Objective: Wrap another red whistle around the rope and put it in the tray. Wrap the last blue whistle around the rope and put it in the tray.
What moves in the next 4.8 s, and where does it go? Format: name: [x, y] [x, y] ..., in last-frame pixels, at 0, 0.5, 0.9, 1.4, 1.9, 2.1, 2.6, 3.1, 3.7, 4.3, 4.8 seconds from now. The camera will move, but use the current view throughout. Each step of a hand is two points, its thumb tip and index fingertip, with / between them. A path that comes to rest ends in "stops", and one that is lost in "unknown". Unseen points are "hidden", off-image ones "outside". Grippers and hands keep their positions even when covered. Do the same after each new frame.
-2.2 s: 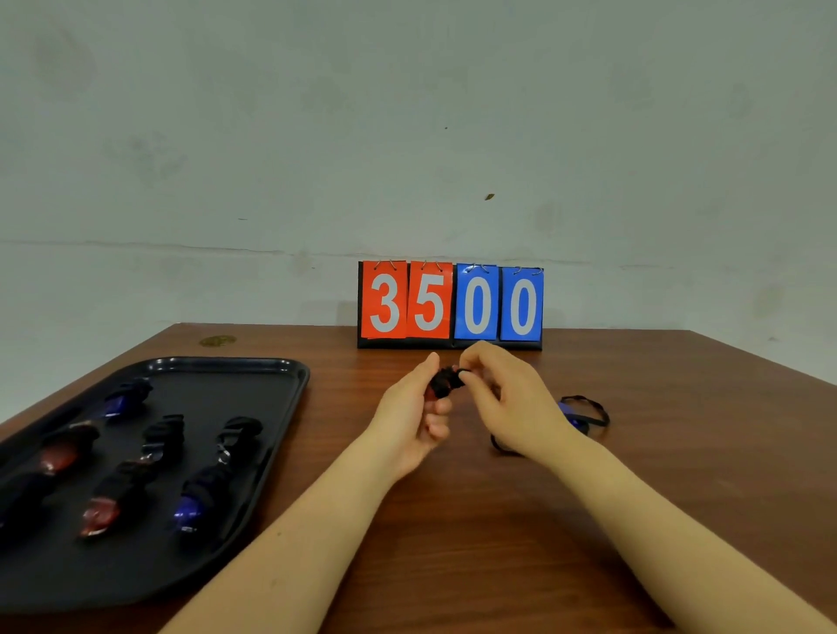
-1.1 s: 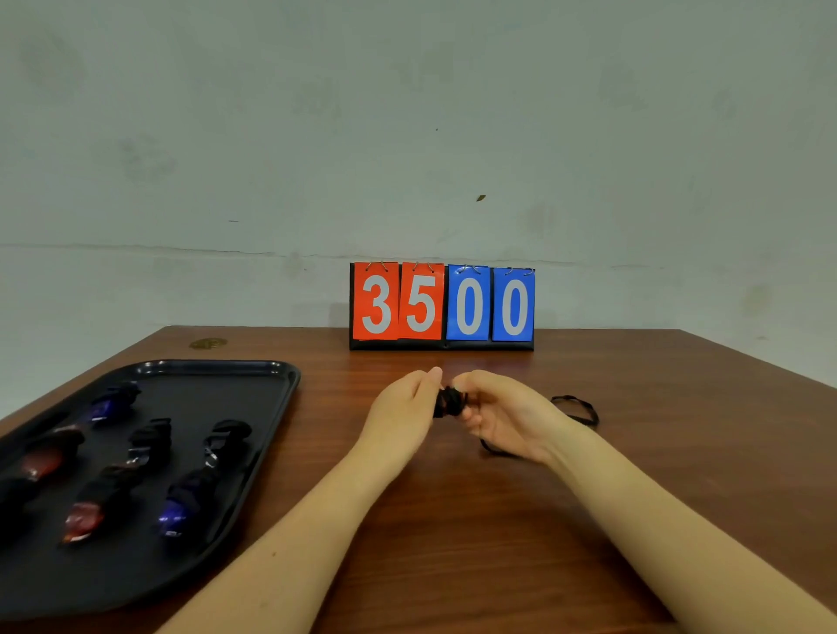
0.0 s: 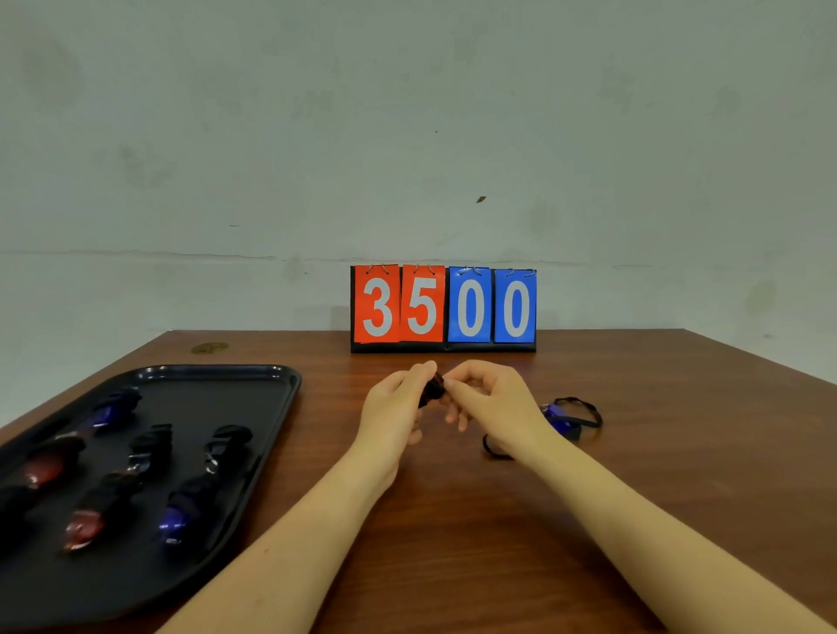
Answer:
red whistle with black cord: [432, 388] [432, 394] [426, 383] [427, 372] [422, 371] [433, 379] [419, 407] [180, 379] [195, 404] stops
left hand: [429, 360]/[435, 373] [424, 363]/[435, 380] [419, 359]/[439, 378] [427, 341]/[445, 357] [419, 346]/[453, 367] [417, 348]/[464, 370] [342, 342]/[350, 342] outside outside outside [372, 434]/[382, 431]
right hand: [444, 383]/[434, 386] [440, 388]/[429, 394] [442, 372]/[428, 365] [445, 357]/[429, 360] [424, 375]/[426, 356] [430, 374]/[435, 360] [411, 391]/[408, 373] [173, 363]/[184, 357] [194, 389]/[196, 386] [232, 355]/[234, 358] [455, 416]/[447, 414]

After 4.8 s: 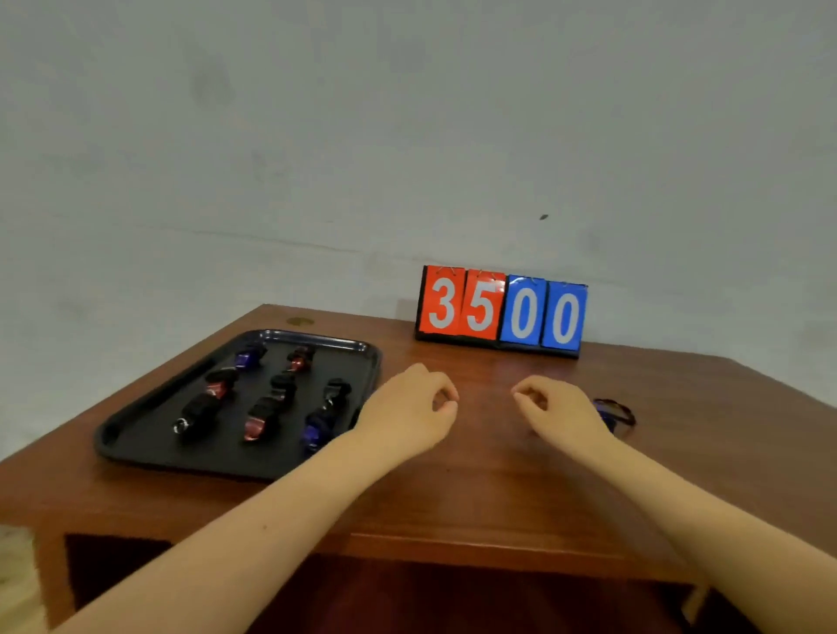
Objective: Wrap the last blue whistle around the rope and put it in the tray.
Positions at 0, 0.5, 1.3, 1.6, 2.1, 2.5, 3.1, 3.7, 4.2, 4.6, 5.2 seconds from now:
blue whistle with black cord: [607, 417] [596, 417] [545, 407] [538, 395] [493, 357] [457, 355] [432, 351] [470, 344] [479, 383] [454, 377] [468, 361]
left hand: [455, 395]/[460, 395] [542, 422]/[542, 420] [552, 391]/[533, 371] [544, 395]/[533, 387] [491, 350]/[493, 357] [450, 343]/[456, 350] [430, 338]/[433, 343] [469, 327]/[469, 327] [491, 383]/[491, 375] [458, 366]/[465, 369] [470, 350]/[464, 346]
right hand: [514, 395]/[506, 393] [617, 396]/[611, 394] [568, 398]/[565, 404] [577, 394]/[567, 399] [510, 367]/[509, 358] [512, 358]/[503, 378] [602, 341]/[586, 355] [484, 395]/[479, 398] [546, 356]/[533, 366] [556, 353]/[548, 359] [522, 379]/[514, 376]

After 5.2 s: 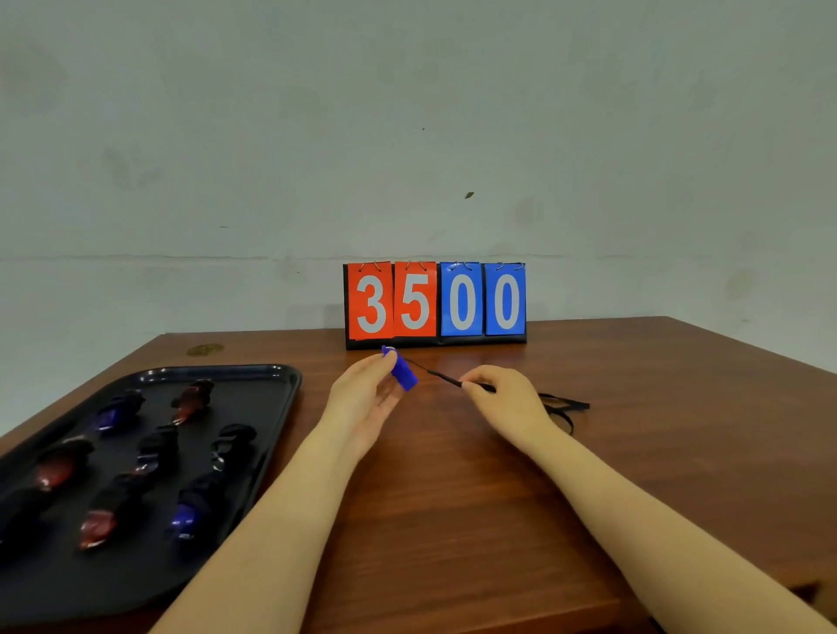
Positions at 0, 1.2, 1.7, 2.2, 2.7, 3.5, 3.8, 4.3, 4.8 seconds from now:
blue whistle with black cord: [400, 370] [451, 393] [437, 361] [413, 379] [419, 385] [416, 367] [405, 383] [442, 389] [419, 359]
left hand: [397, 359]/[390, 355] [443, 382]/[449, 371] [422, 356]/[428, 344] [407, 371]/[411, 357] [414, 376]/[419, 361] [404, 360]/[403, 346] [399, 371]/[401, 358] [436, 377]/[442, 365] [406, 354]/[408, 343]
right hand: [464, 381]/[455, 379] [482, 345]/[472, 340] [429, 389]/[415, 387] [422, 400]/[416, 412] [440, 375]/[431, 388] [417, 396]/[408, 404] [433, 380]/[427, 397] [454, 362]/[445, 375] [431, 384]/[421, 406]

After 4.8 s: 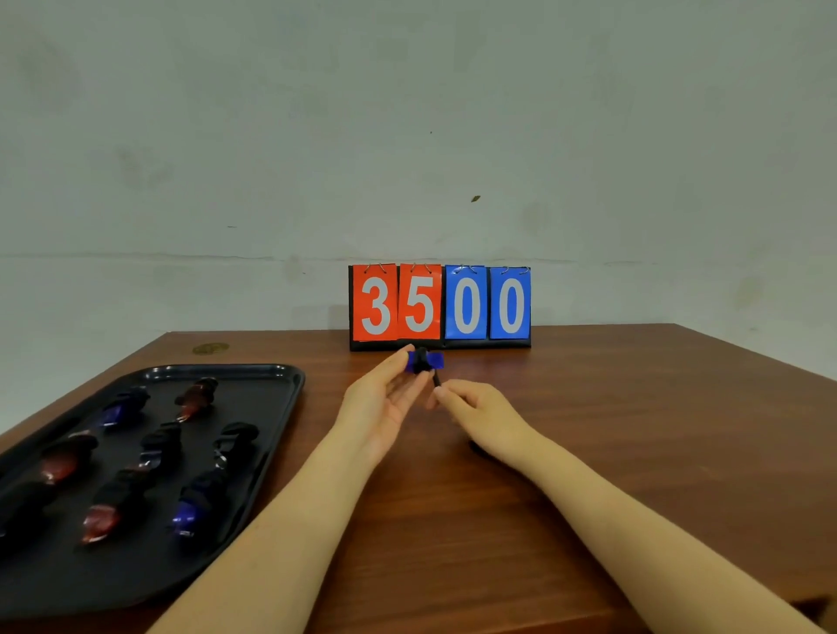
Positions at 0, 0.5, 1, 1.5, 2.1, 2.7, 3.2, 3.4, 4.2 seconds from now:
blue whistle with black cord: [422, 361] [420, 397] [451, 366] [398, 360] [433, 395] [447, 367] [417, 387] [418, 392] [426, 361]
left hand: [409, 355]/[412, 345] [420, 384]/[425, 369] [435, 360]/[445, 344] [386, 358]/[383, 347] [429, 379]/[436, 363] [432, 361]/[441, 349] [408, 371]/[417, 358] [412, 376]/[422, 366] [413, 349]/[425, 352]
right hand: [434, 387]/[423, 409] [442, 378]/[433, 402] [464, 359]/[452, 379] [430, 394]/[429, 423] [460, 370]/[447, 384] [460, 372]/[450, 391] [427, 399]/[422, 409] [436, 383]/[428, 401] [450, 366]/[439, 376]

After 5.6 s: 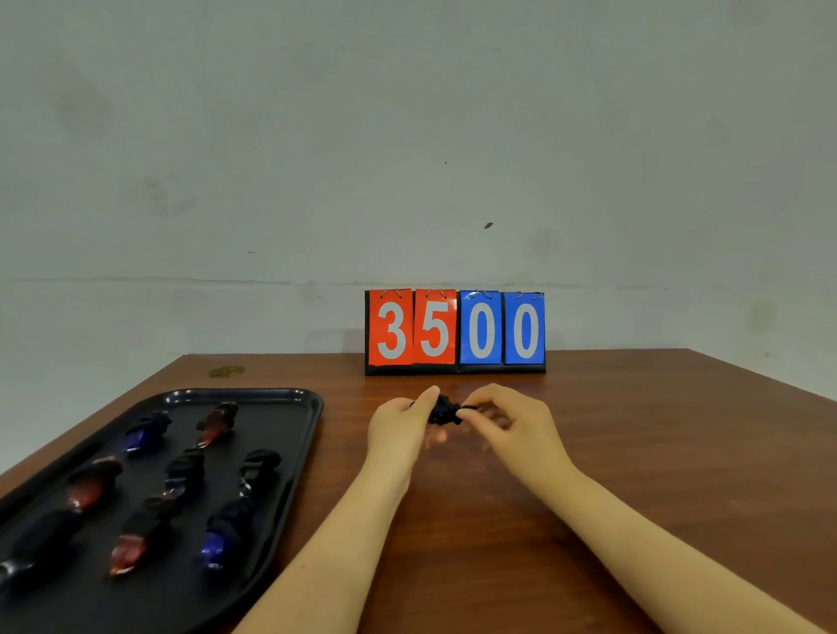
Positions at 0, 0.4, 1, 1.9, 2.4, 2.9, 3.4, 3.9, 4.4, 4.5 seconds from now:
blue whistle with black cord: [443, 412] [453, 415] [456, 408] [453, 403] [453, 398] [447, 401] [449, 398] [457, 411] [472, 401] [482, 399]
left hand: [435, 386]/[436, 403] [443, 401]/[450, 402] [450, 401]/[466, 397] [449, 386]/[458, 391] [458, 376]/[471, 394] [447, 379]/[465, 391] [444, 377]/[464, 388] [444, 379]/[480, 411] [439, 392]/[472, 406] [438, 390]/[447, 398]
right hand: [458, 413]/[458, 408] [465, 409]/[463, 404] [467, 400]/[456, 404] [461, 397]/[451, 406] [465, 394]/[456, 390] [463, 393]/[451, 379] [454, 401]/[447, 382] [459, 394]/[449, 380] [466, 397]/[461, 378] [477, 389]/[478, 369]

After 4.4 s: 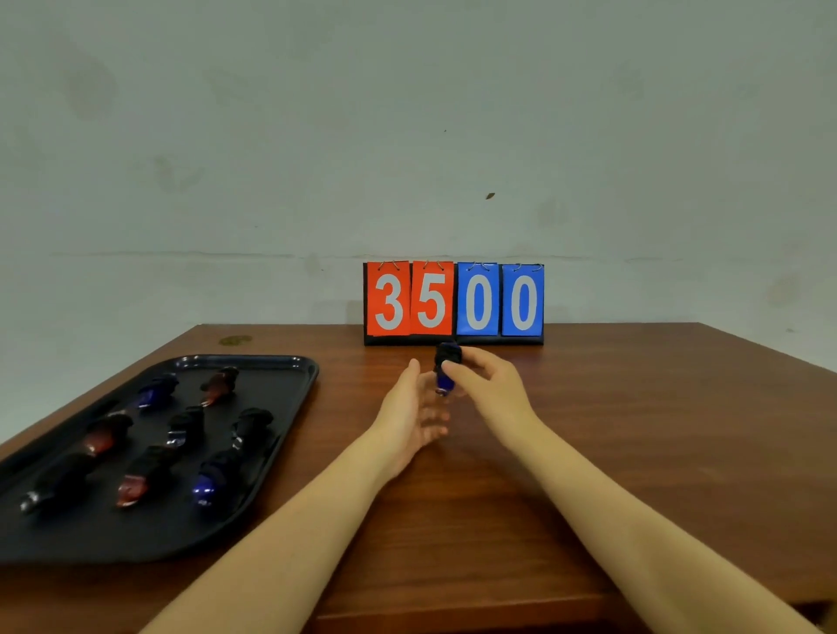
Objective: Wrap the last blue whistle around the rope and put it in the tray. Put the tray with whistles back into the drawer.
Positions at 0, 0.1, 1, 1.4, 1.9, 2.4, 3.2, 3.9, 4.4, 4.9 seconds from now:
red whistle with black cord: [218, 386] [218, 386] [218, 386] [218, 386] [218, 386] [201, 403] [198, 419] [232, 440] [243, 483] [237, 630]
blue whistle with black cord: [447, 367] [458, 366] [269, 378] [266, 388] [265, 386] [260, 388] [247, 397] [255, 409] [271, 437] [269, 557]
black plastic tray: [163, 444] [163, 444] [163, 444] [163, 444] [169, 448] [204, 460] [231, 473] [293, 473] [322, 536] outside
left hand: [420, 359]/[453, 373] [419, 357]/[429, 365] [44, 429]/[62, 422] [40, 429]/[74, 422] [30, 438]/[56, 445] [57, 480]/[61, 507] [48, 506]/[88, 482] [96, 459]/[86, 486] [40, 558]/outside outside
right hand: [444, 364]/[442, 346] [456, 357]/[459, 338] [272, 369]/[283, 360] [273, 374]/[281, 382] [307, 385]/[313, 376] [360, 431]/[379, 410] [377, 478]/[403, 495] [435, 453]/[452, 472] [512, 497]/[515, 517] outside

